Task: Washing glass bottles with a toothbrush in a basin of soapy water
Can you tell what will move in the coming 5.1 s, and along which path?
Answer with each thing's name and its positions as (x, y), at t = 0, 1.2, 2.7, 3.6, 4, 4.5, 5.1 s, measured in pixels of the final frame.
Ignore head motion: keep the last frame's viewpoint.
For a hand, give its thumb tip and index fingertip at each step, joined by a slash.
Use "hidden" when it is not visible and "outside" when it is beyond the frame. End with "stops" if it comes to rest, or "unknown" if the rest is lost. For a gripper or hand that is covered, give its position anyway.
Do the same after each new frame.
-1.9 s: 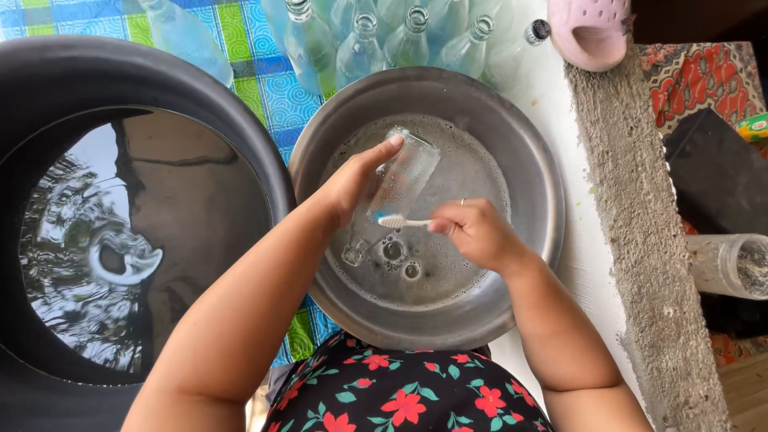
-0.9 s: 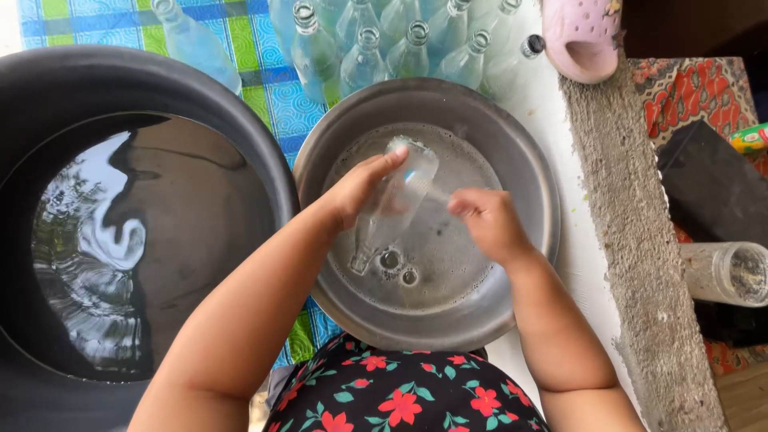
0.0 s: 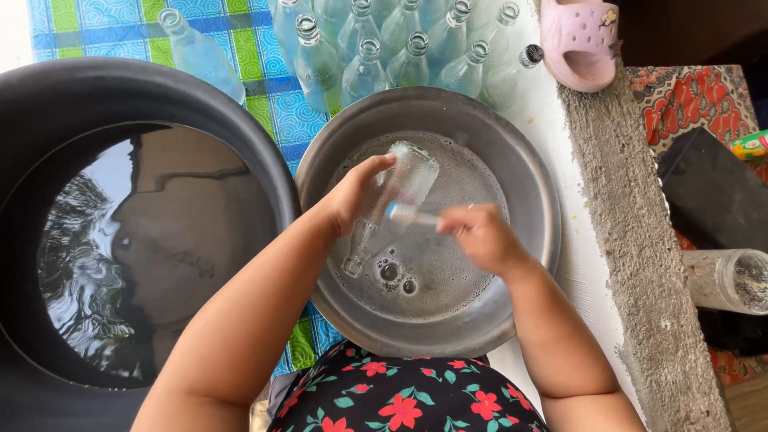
white toothbrush with blue tip: (431, 220) (444, 202) (441, 225) (462, 184) (461, 187) (444, 214) (454, 199)
left hand: (408, 154)/(407, 172) (403, 165)/(405, 175) (413, 174)/(412, 181) (393, 160)/(409, 177) (398, 161)/(409, 177) (401, 160)/(408, 160) (401, 170)/(409, 174)
right hand: (433, 223)/(439, 235) (451, 209)/(451, 220) (443, 225)/(445, 242) (469, 189)/(466, 214) (469, 192)/(464, 214) (451, 218)/(453, 237) (464, 200)/(462, 223)

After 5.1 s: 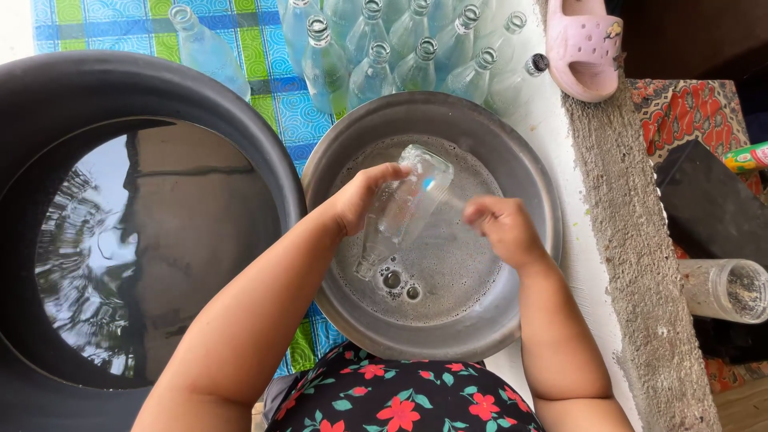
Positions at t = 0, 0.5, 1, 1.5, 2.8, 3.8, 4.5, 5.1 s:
white toothbrush with blue tip: (457, 203) (463, 196) (445, 231) (445, 233) (478, 180) (456, 204) (460, 199) (460, 198)
left hand: (406, 172)/(413, 176) (405, 171)/(418, 162) (406, 171)/(411, 174) (414, 178)/(419, 180) (426, 222)/(424, 162) (420, 226)/(434, 167) (428, 223)/(422, 154) (427, 218)/(414, 150)
right hand: (467, 204)/(464, 226) (470, 199)/(467, 225) (449, 231)/(457, 254) (449, 234)/(452, 249) (486, 189)/(476, 201) (461, 209)/(463, 221) stops

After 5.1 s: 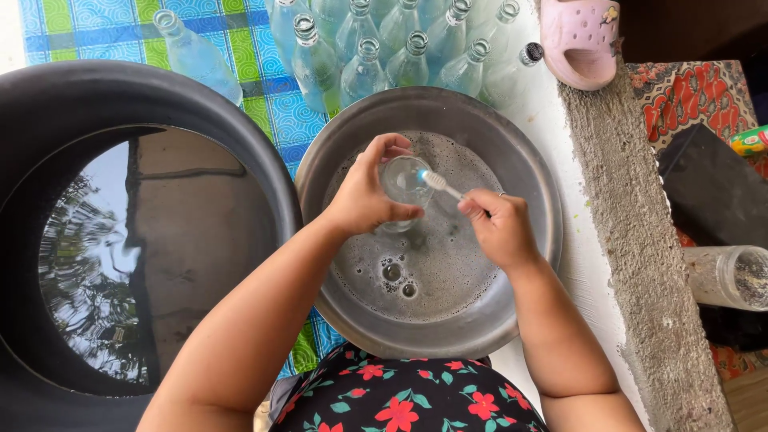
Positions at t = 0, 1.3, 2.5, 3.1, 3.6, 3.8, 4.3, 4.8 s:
clear glass bottle: (406, 188) (414, 196) (422, 205) (413, 195) (408, 186) stops
white toothbrush with blue tip: (455, 193) (456, 193) (449, 200) (452, 201) (444, 206) (440, 210) (454, 195) (452, 198)
left hand: (421, 215)/(406, 146) (424, 228)/(424, 167) (427, 243)/(430, 178) (425, 231)/(420, 171) (416, 212)/(412, 151) (422, 215)/(412, 155) stops
right hand: (459, 201)/(461, 212) (463, 199)/(465, 213) (453, 209)/(457, 217) (459, 209)/(464, 222) (449, 213)/(456, 228) (443, 216)/(451, 228) (459, 200)/(460, 219) (459, 206)/(463, 223)

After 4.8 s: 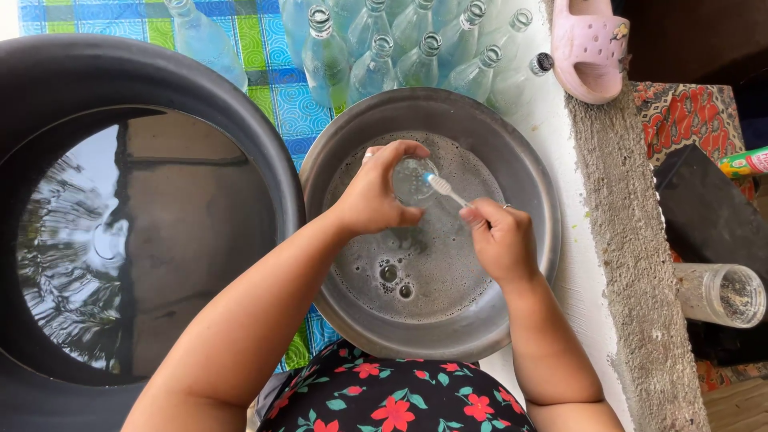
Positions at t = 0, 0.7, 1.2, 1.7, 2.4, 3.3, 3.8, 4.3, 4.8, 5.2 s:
white toothbrush with blue tip: (457, 198) (454, 201) (457, 198) (443, 211) (445, 208) (445, 201) (446, 205) (440, 207) (456, 192) (448, 201)
left hand: (424, 215)/(424, 155) (420, 212)/(421, 151) (429, 218)/(423, 154) (423, 213)/(425, 147) (412, 213)/(429, 148) (415, 222)/(433, 160) (417, 203)/(419, 139) (423, 205)/(414, 144) (417, 203)/(416, 141) (414, 202)/(421, 135)
right hand: (464, 207)/(467, 224) (457, 208)/(462, 224) (460, 207)/(465, 219) (447, 216)/(452, 230) (449, 212)/(457, 227) (444, 210)/(459, 224) (447, 213)/(454, 227) (439, 216)/(447, 226) (458, 203)/(464, 215) (447, 209)/(454, 220)

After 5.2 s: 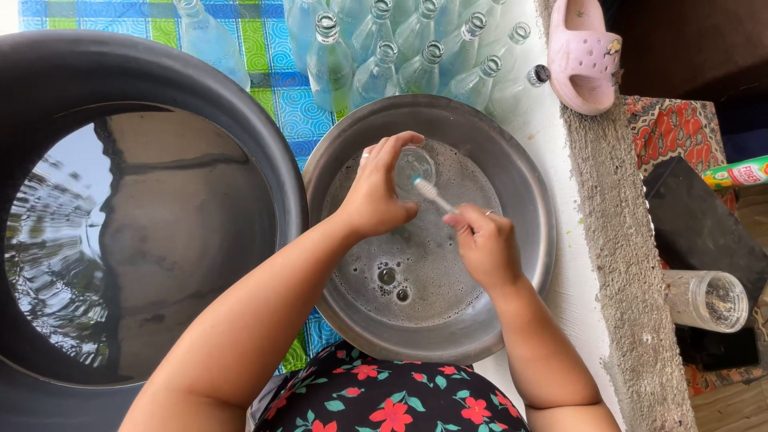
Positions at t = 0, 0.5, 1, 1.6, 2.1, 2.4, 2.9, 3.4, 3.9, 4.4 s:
white toothbrush with blue tip: (445, 205) (440, 210) (451, 203) (452, 200) (441, 213) (444, 207) (460, 219) (442, 203) (434, 206) (442, 205)
left hand: (412, 206)/(421, 140) (422, 211)/(419, 148) (429, 212)/(419, 153) (421, 207)/(420, 151) (416, 208)/(421, 144) (415, 210)/(425, 146) (411, 207)/(420, 140) (425, 215)/(421, 151) (423, 220)/(425, 157) (422, 212)/(421, 152)
right hand: (444, 213)/(451, 224) (438, 218)/(445, 228) (449, 213)/(453, 223) (454, 210)/(456, 225) (437, 219)/(444, 231) (439, 215)/(446, 227) (478, 237)/(467, 233) (458, 217)/(450, 203) (449, 220)/(442, 208) (459, 218)/(456, 219)

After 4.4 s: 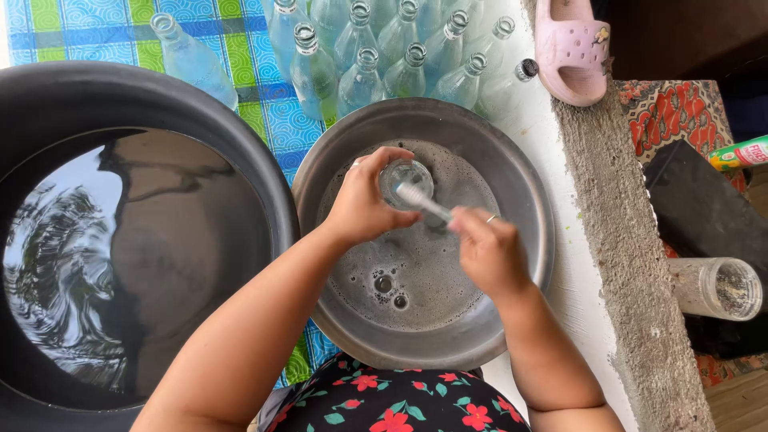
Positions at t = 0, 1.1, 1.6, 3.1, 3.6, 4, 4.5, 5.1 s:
clear glass bottle: (406, 188) (406, 209) (414, 205) (399, 189) (403, 182) (404, 189) (406, 190) (408, 195)
white toothbrush with blue tip: (436, 209) (457, 205) (461, 210) (451, 201) (422, 229) (444, 203) (438, 225) (460, 205)
left hand: (415, 218)/(410, 158) (376, 235)/(387, 192) (391, 236)/(379, 194) (395, 172)/(411, 183) (383, 159)/(396, 157) (392, 160)/(408, 170) (390, 169)/(405, 171) (392, 183)/(412, 176)
right hand: (454, 221)/(451, 222) (475, 236)/(469, 211) (476, 235)/(474, 215) (460, 209)/(456, 207) (434, 234)/(436, 236) (455, 218)/(458, 223) (447, 234)/(449, 242) (469, 215)/(464, 216)

